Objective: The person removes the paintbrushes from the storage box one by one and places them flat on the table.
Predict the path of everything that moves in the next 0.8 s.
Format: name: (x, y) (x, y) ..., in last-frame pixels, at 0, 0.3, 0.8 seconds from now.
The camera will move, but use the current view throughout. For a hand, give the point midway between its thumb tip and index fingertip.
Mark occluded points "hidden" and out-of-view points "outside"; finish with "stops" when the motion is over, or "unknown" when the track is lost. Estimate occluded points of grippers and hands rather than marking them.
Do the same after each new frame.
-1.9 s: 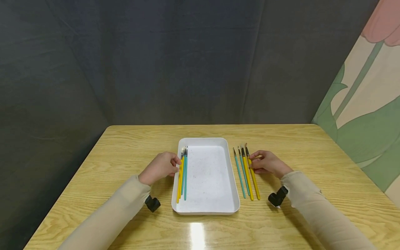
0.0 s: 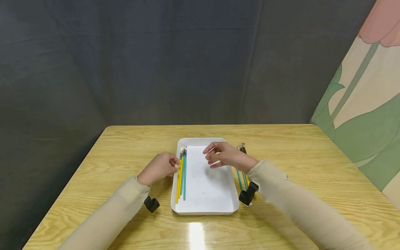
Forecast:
right hand: (210, 156) (196, 162) (189, 167)

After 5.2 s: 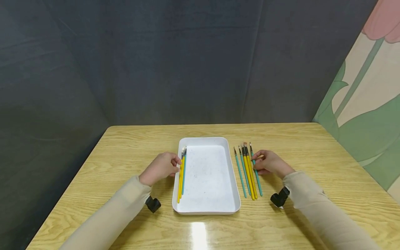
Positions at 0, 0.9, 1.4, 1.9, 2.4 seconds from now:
right hand: (257, 164) (256, 164) (257, 163) (255, 153) (222, 151)

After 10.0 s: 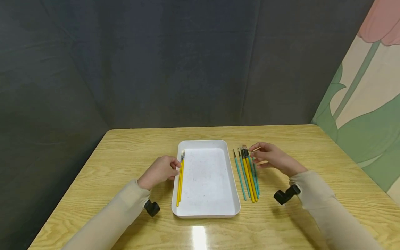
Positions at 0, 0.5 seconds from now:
right hand: (255, 152) (234, 147)

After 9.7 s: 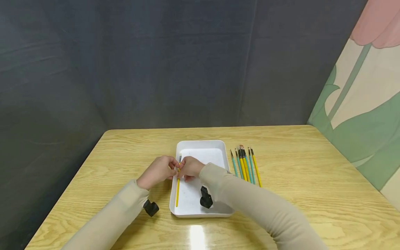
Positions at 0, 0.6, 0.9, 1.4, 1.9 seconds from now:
thin yellow paintbrush: (178, 180) (182, 180) (182, 181) (183, 180) (189, 173)
right hand: (184, 174) (185, 173) (185, 175) (186, 173) (192, 166)

